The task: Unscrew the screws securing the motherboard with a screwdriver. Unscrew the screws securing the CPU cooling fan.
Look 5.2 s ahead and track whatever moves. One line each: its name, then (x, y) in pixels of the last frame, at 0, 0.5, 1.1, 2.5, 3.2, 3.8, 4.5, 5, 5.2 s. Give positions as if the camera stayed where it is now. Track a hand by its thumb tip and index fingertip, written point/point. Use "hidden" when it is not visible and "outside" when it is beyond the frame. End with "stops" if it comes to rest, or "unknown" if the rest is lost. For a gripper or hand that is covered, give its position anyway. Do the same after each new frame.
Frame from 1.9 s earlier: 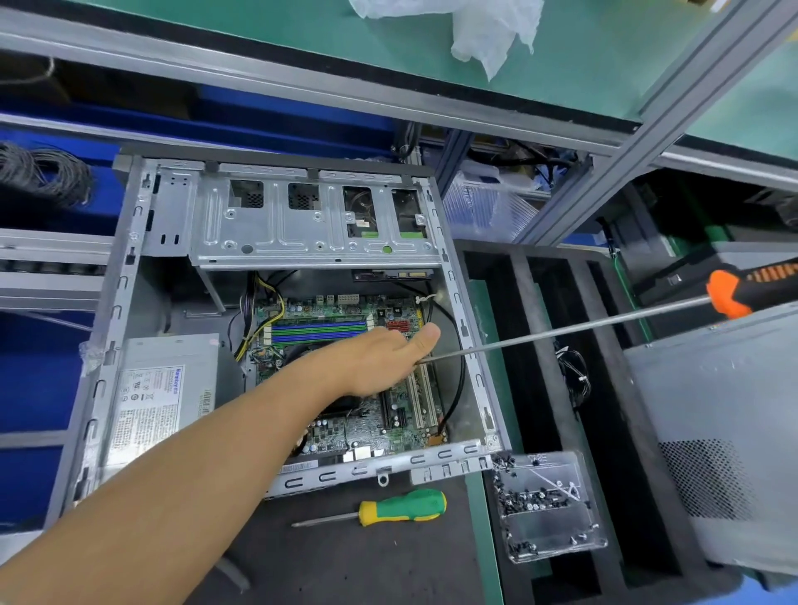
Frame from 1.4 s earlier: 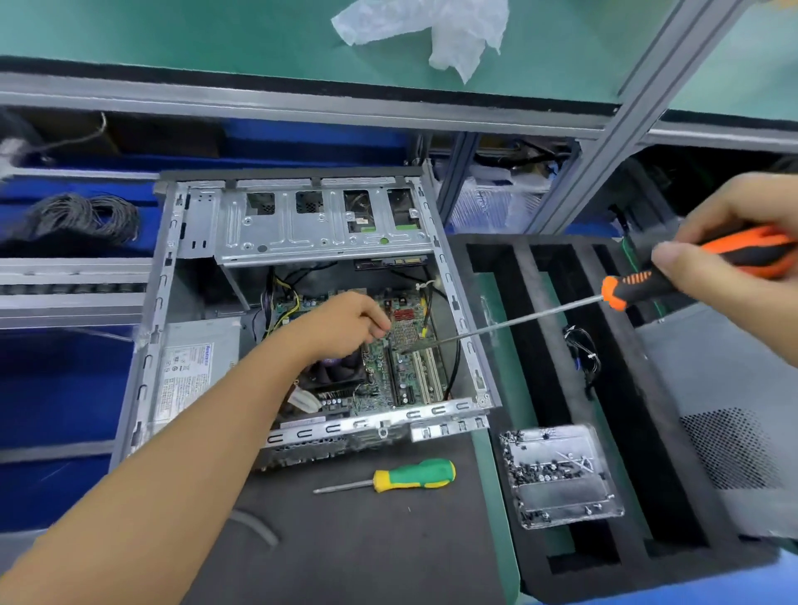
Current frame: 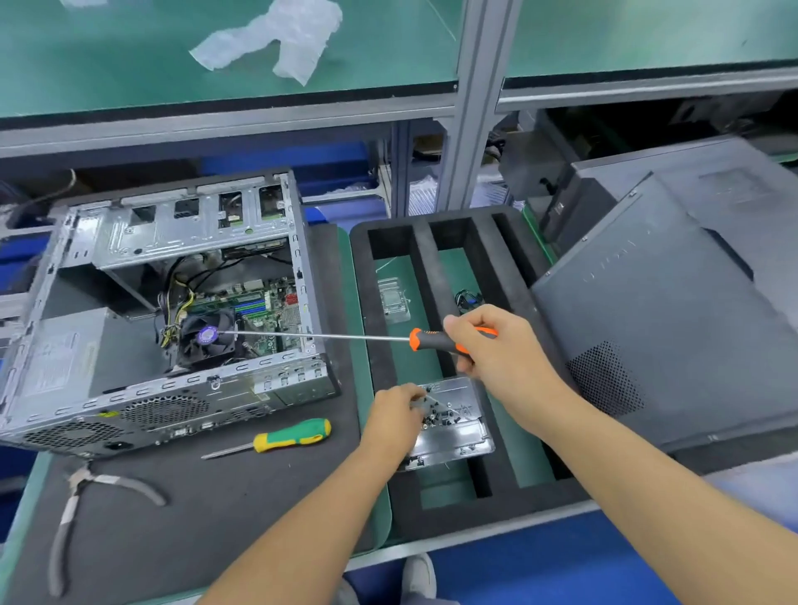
long screwdriver with orange and black handle: (414, 339) (395, 315) (363, 397) (350, 412) stops
green and yellow screwdriver: (268, 440) (268, 440) (267, 440) (193, 234) (221, 263) (211, 264) (203, 269) (195, 269) (193, 270)
left hand: (416, 408)/(424, 394) (353, 412)/(357, 406) (268, 443)/(273, 424) (213, 283)/(223, 274) (249, 305)/(254, 298) (247, 309)/(247, 308) (255, 347)/(235, 312) (249, 312)/(243, 325) (250, 311)/(232, 328)
right hand: (447, 315)/(450, 335) (424, 310)/(419, 330) (372, 404)/(377, 412) (205, 206)/(227, 205) (209, 242)/(236, 231) (191, 245)/(221, 228) (157, 247)/(195, 231) (182, 251)/(203, 226) (171, 253)/(197, 230)

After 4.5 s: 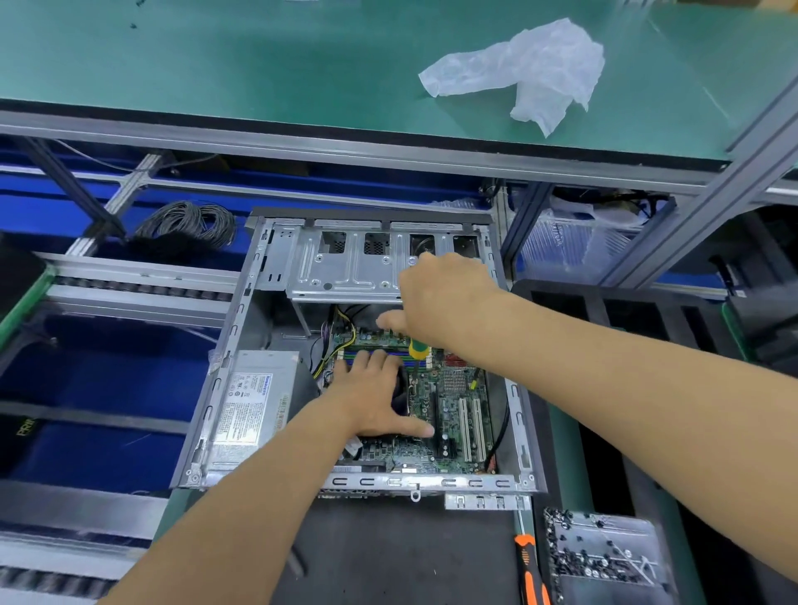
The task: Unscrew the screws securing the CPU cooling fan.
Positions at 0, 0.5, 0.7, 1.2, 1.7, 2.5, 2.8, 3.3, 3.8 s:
green and yellow screwdriver: (420, 347) (419, 351) (417, 352) (402, 338) (414, 335) (420, 356) stops
left hand: (430, 428)/(394, 363) (419, 376)/(407, 387) (418, 374)/(400, 391) (428, 401)/(397, 365) (423, 394)/(402, 361) (416, 436)/(395, 361) stops
right hand: (377, 309)/(416, 297) (402, 320)/(443, 306) (392, 321)/(434, 308) (399, 345)/(396, 318) (402, 350)/(405, 323) (410, 335)/(427, 319) (396, 337)/(435, 330) (386, 340)/(448, 327) (399, 334)/(438, 323)

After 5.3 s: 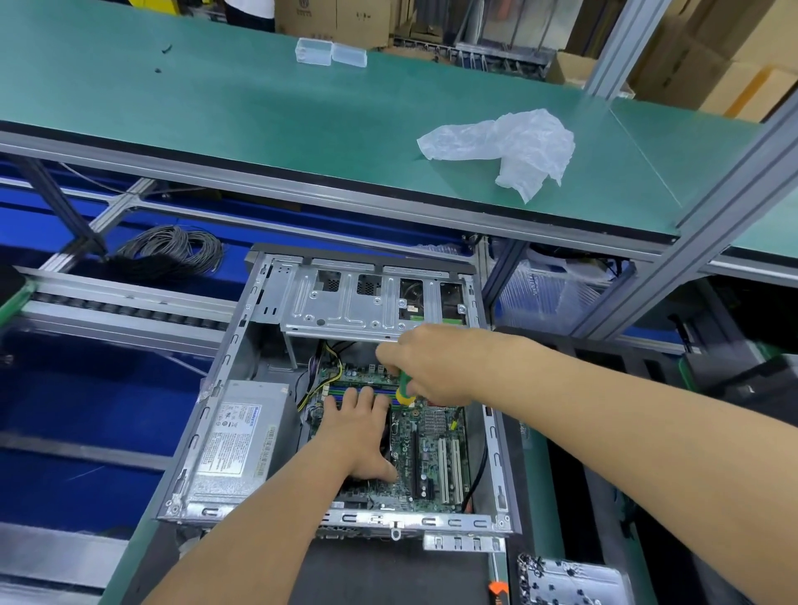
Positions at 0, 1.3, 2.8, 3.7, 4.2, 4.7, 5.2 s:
green and yellow screwdriver: (405, 393) (401, 393) (400, 397) (401, 395) (405, 391) (410, 387) (413, 368)
left hand: (396, 472)/(381, 395) (396, 474)/(382, 396) (397, 472)/(383, 395) (397, 472)/(384, 392) (397, 474)/(384, 395) (435, 418)/(411, 367) (414, 379)/(416, 367)
right hand: (405, 385)/(399, 365) (370, 370)/(415, 367) (387, 378)/(399, 368) (398, 380)/(399, 375) (384, 380)/(397, 365) (372, 316)/(390, 334) (386, 333)/(435, 337)

